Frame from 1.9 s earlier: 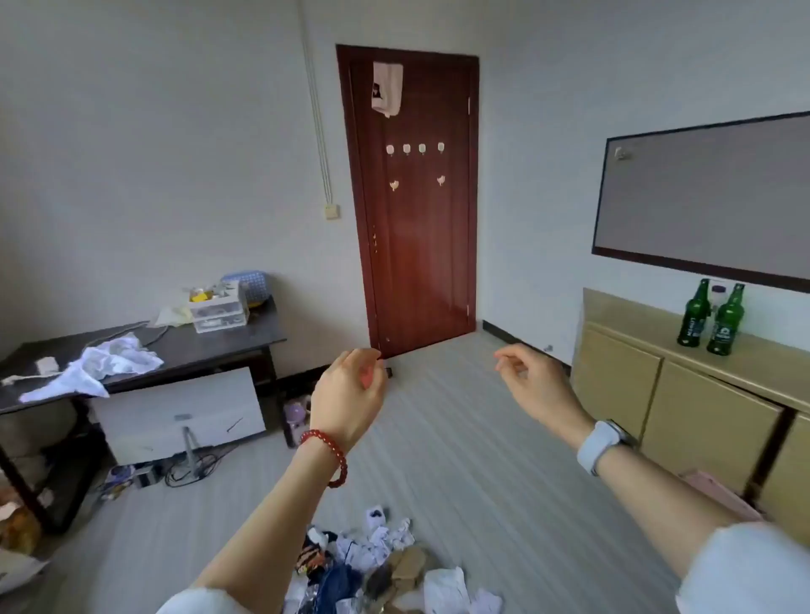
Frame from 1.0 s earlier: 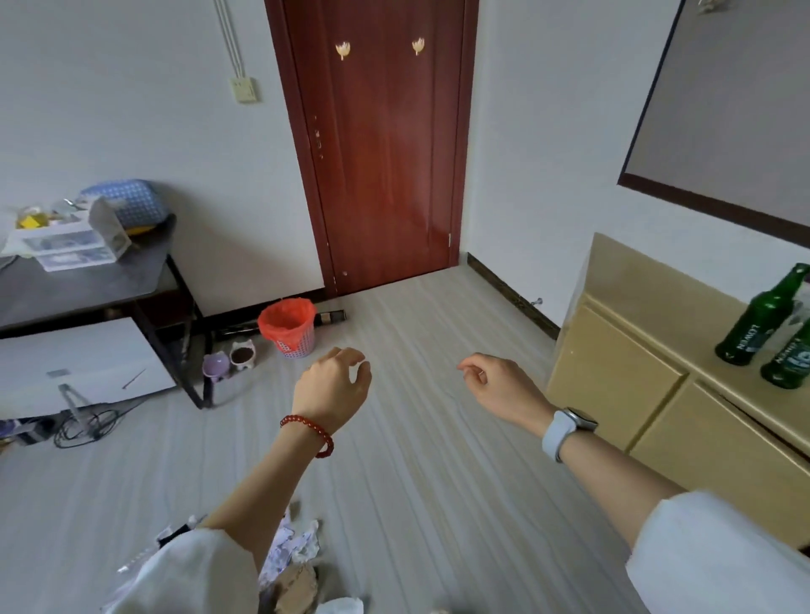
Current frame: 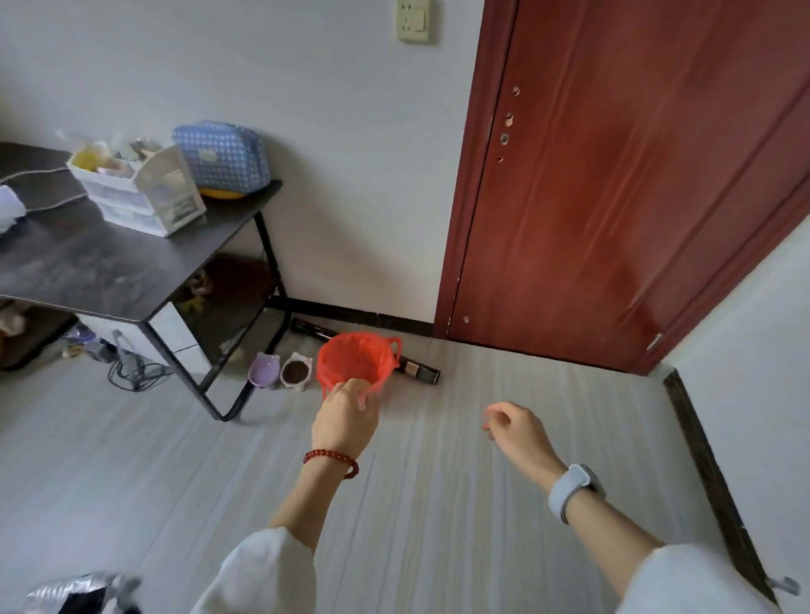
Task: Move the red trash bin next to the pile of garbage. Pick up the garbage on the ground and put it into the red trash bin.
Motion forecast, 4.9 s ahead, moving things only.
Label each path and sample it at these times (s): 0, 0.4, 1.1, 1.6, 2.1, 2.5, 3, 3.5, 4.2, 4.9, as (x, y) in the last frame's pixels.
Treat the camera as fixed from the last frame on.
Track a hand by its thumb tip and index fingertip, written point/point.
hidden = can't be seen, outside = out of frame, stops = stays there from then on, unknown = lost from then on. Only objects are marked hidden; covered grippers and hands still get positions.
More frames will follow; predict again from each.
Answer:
red-lined trash bin: (356, 363) (356, 363) (354, 363) (331, 360) (255, 432) outside outside (80, 560) (90, 557) (100, 562)
left hand: (371, 397)/(374, 398) (332, 356)/(321, 353) (340, 388)/(323, 388) (316, 390)/(298, 392) (258, 479)/(229, 495) outside outside outside outside outside
right hand: (496, 424)/(481, 423) (410, 334)/(406, 335) (382, 356)/(382, 345) (353, 350)/(346, 349) (295, 402)/(282, 407) (215, 545)/(201, 547) (110, 605)/(90, 597) (105, 575)/(104, 562) (96, 610)/(89, 608) outside

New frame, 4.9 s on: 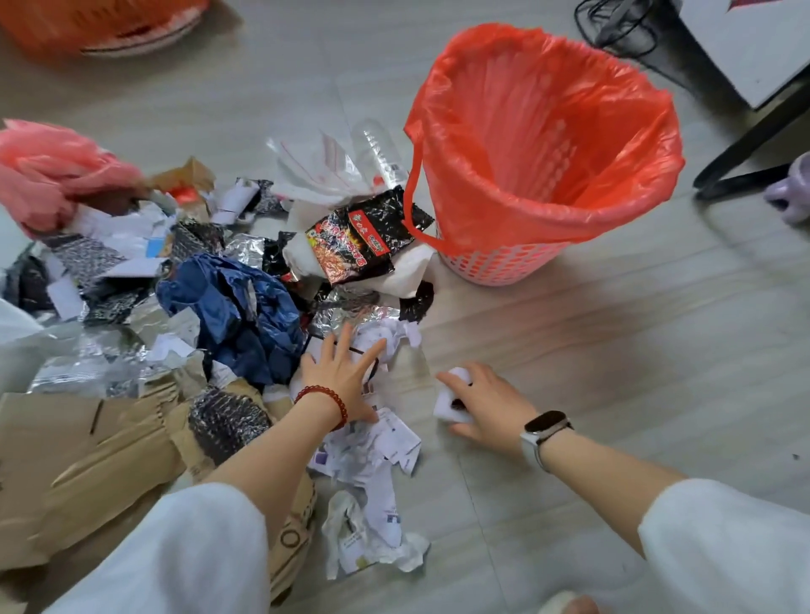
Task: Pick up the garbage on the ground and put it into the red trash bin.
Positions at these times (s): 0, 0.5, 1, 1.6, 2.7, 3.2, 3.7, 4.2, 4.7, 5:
crumpled white paper: (367, 344) (395, 317) outside (499, 165) stops
small white box with black piece: (454, 396) (459, 340) (594, 48) (532, 194) hidden hidden hidden hidden hidden hidden
bunch of white paper scraps: (364, 446) (364, 446) (364, 446) (364, 446) (337, 415) (353, 361) (530, 32) hidden hidden hidden
small white paper scrap: hidden hidden hidden hidden (410, 404) (433, 416) (578, 131) hidden hidden hidden
silver foil pouch: (348, 310) (348, 310) (348, 310) (348, 310) (348, 310) (348, 310) (348, 310) (348, 310) (381, 334) (388, 339)
white paper with colored print: hidden (405, 415) (405, 415) (405, 415) (405, 415) (405, 415) (405, 415) (405, 415) (419, 424) (437, 348)
left hand: (379, 411)/(383, 338) (378, 323)/(385, 307) outside (480, 156)/(493, 145) (344, 430)/(356, 386) (360, 369)/(361, 352) (495, 91)/(484, 31) (369, 319)/(368, 314) (361, 367)/(376, 334) (375, 344)/(380, 348)
right hand: (449, 417)/(437, 369) (444, 352)/(449, 299) outside (667, 106)/(658, 69) (412, 426)/(406, 410) (433, 397)/(416, 388) (582, 82)/(587, 56) (409, 357)/(402, 335) (449, 438)/(422, 414) (460, 357)/(440, 318)

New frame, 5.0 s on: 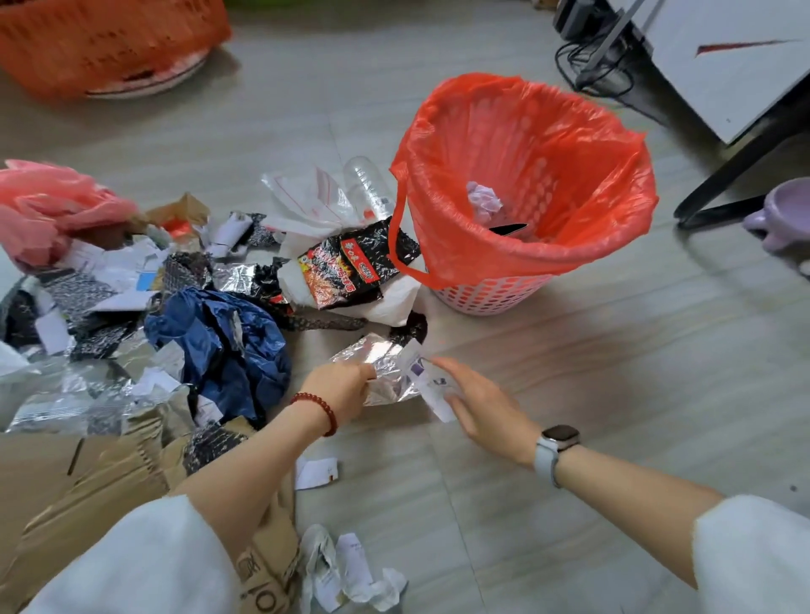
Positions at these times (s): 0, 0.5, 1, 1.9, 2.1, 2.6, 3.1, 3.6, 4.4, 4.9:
silver foil pouch: (377, 370) (439, 147) (495, 199) (495, 199) (495, 199) (495, 199) (495, 199) hidden hidden hidden
white paper with colored print: (428, 377) (556, 155) hidden hidden hidden hidden hidden hidden hidden hidden
crumpled blue plastic bag: (221, 348) (221, 348) (221, 348) (200, 322) (224, 287) (329, 271) (379, 226) (551, 158) (489, 233) (489, 233)
crumpled black and silver wrapper: (244, 280) (244, 280) (244, 280) (244, 280) (244, 280) (244, 280) (244, 280) (244, 280) (244, 280) (246, 296)
left hand: (364, 374)/(369, 378) (415, 102)/(425, 100) (393, 199)/(393, 180) (171, 269)/(167, 268) (208, 256)/(218, 239) (302, 249)/(286, 200) (371, 301)/(394, 264) (469, 196)/(425, 148) (400, 219)/(404, 188) (297, 320)/(272, 266)
right hand: (448, 389)/(428, 349) (580, 133)/(597, 110) (544, 145)/(537, 107) (262, 345)/(277, 317) (292, 290)/(281, 280) (367, 268)/(365, 232) (385, 200)/(373, 196) (556, 148)/(591, 92) (451, 229)/(438, 214) (396, 282)/(370, 249)

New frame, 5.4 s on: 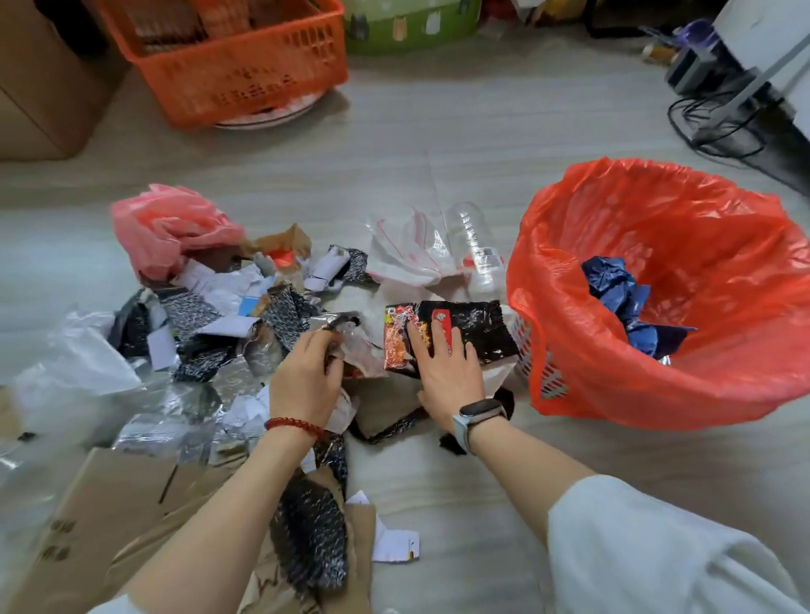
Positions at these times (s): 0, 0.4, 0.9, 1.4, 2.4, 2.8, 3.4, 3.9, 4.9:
black and red snack bag: (447, 334) (475, 209) (736, 217) (600, 261) (615, 286) stops
crumpled black and silver wrapper: (344, 339) (360, 213) (662, 245) hidden hidden hidden hidden hidden hidden
short black bubble wrap piece: (499, 405) (499, 405) (499, 405) (499, 405) (482, 415) (488, 445) (736, 196) outside (658, 315)
long black bubble wrap strip: (386, 428) (386, 428) (386, 428) (386, 428) (406, 434) (405, 446) (593, 245) outside (682, 383)
left hand: (334, 356)/(335, 336) (356, 191)/(338, 155) (637, 283)/(655, 236) (492, 274)/(494, 257) (415, 455)/(409, 408) (384, 495)/(401, 474) (663, 79)/(650, 88) outside (597, 426)/(596, 393)
right hand: (427, 384)/(420, 324) (494, 211)/(497, 195) (740, 269)/(735, 232) (655, 287)/(644, 242) (487, 459)/(453, 420) (496, 472)/(477, 462) outside outside (697, 312)/(681, 297)

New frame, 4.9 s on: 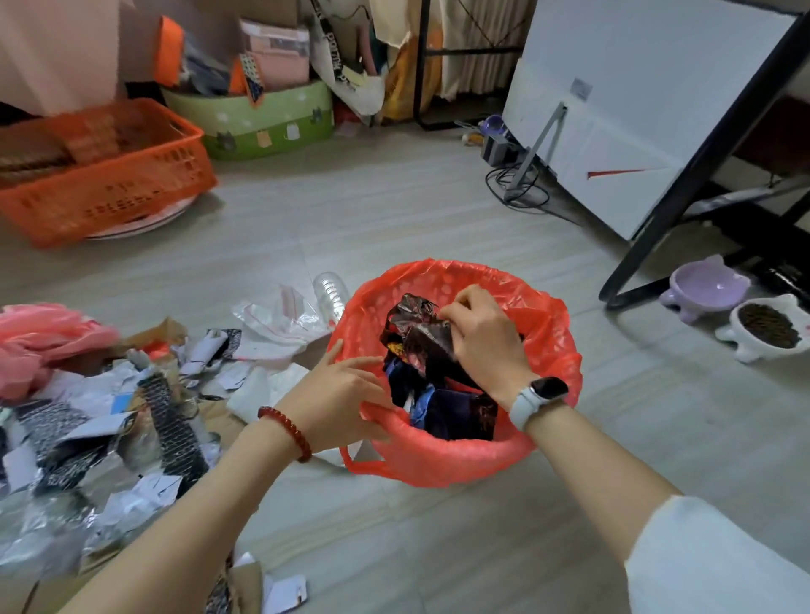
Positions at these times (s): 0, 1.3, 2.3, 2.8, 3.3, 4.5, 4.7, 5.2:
black bubble wrap wad: hidden (212, 605) (199, 496) (253, 373) (404, 364) (472, 366) stops
white tissue and paper scraps: hidden outside outside (336, 461) (464, 371) (498, 335) stops
white mailer bag: (268, 392) (268, 392) (268, 392) (268, 392) (268, 392) (300, 411) (303, 409) (289, 342)
small crumpled paper scrap: hidden (236, 511) (236, 511) (236, 511) hidden (244, 491) (262, 493) (185, 360)
left hand: (394, 431)/(398, 407) outside/(253, 560) (206, 491)/(216, 480) (235, 363)/(230, 340) (386, 352)/(390, 339) (254, 501)/(259, 494) (258, 491)/(266, 483) (208, 365)/(215, 364)
right hand: (454, 332)/(442, 324) outside outside (333, 500)/(335, 494) (442, 352)/(470, 298) (312, 474)/(311, 413) (336, 465)/(322, 427) (339, 335)/(338, 310)

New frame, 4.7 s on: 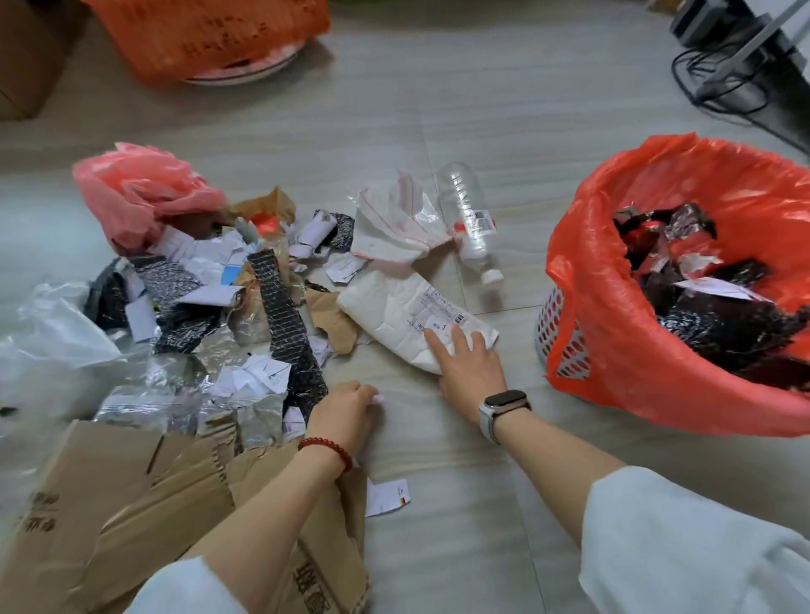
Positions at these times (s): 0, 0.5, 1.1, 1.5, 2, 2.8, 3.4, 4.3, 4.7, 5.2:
white mailer bag: (415, 318) (462, 239) outside (679, 267) (709, 278) stops
small crumpled paper scrap: (372, 399) (341, 238) (771, 259) hidden hidden hidden hidden hidden hidden hidden
black bubble wrap strip with paper: (289, 332) (289, 332) (289, 332) (289, 332) (289, 332) (306, 344) (342, 339) (422, 208) (792, 135) (712, 244)
twisted white paper strip: hidden (394, 348) (394, 348) (394, 348) (394, 348) (394, 348) (383, 372) (516, 231) outside outside
left hand: (366, 395)/(372, 387) (359, 250)/(360, 250) (725, 258)/(714, 227) (670, 274)/(613, 205) (485, 238)/(478, 219) (345, 419)/(320, 355) (360, 406)/(344, 382) (385, 192)/(380, 147) (743, 104)/outside (707, 231)/(713, 184)
right hand: (448, 387)/(435, 342) (556, 242)/(559, 204) outside (652, 321)/(651, 328) (562, 233)/(537, 223) (405, 428)/(404, 426) (416, 388)/(416, 388) (511, 240)/(507, 199) outside (752, 245)/(732, 196)

